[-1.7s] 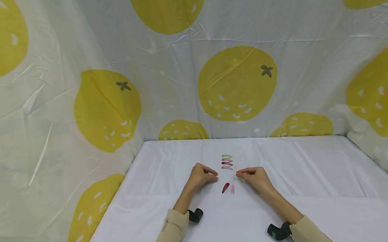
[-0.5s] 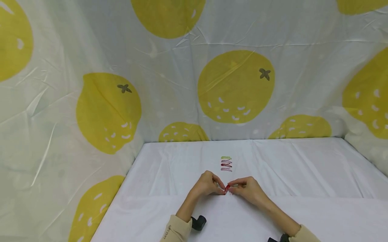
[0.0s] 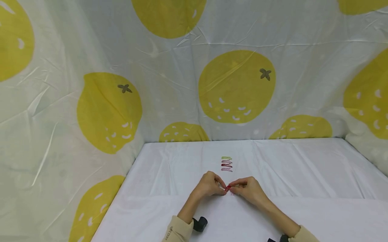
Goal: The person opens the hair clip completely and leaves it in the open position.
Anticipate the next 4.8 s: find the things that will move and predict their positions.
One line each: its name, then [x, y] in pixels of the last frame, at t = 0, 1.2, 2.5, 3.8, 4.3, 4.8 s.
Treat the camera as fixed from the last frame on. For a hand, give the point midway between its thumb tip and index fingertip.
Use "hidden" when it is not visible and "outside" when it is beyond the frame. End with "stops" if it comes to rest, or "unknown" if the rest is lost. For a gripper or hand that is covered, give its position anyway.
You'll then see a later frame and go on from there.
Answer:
red snap hair clip: [227, 188] [228, 176] [228, 178] [228, 177] [228, 178] [226, 181]
left hand: [222, 193] [223, 180] [220, 174] [221, 178] [219, 177] [218, 180]
right hand: [226, 188] [225, 183] [226, 182] [228, 179] [228, 179] [228, 182]

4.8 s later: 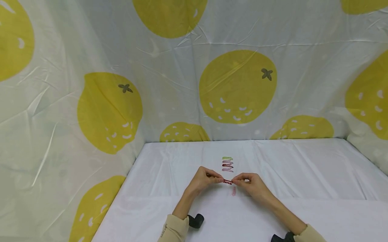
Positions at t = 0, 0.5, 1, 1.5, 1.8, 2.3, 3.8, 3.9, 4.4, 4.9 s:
red snap hair clip: [227, 182] [225, 175] stops
left hand: [219, 181] [217, 175] [219, 174] [221, 174] [221, 175] [222, 175] [214, 176] [213, 179] [218, 188] [222, 191]
right hand: [229, 183] [227, 175] [229, 172] [229, 173] [229, 172] [228, 172] [233, 176] [234, 178] [231, 190] [232, 192]

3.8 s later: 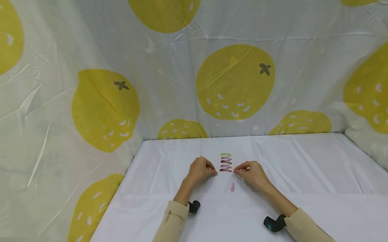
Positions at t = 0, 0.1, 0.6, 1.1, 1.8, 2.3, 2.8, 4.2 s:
pink snap hair clip: [233, 188] [233, 188] [233, 188] [229, 190] [228, 180] [228, 178] [229, 176] [226, 176]
left hand: [212, 173] [211, 176] [217, 185] [221, 188] [223, 179] [220, 181] [220, 179] [217, 176]
right hand: [231, 172] [233, 175] [229, 187] [231, 189] [227, 186] [228, 182] [228, 179] [227, 178]

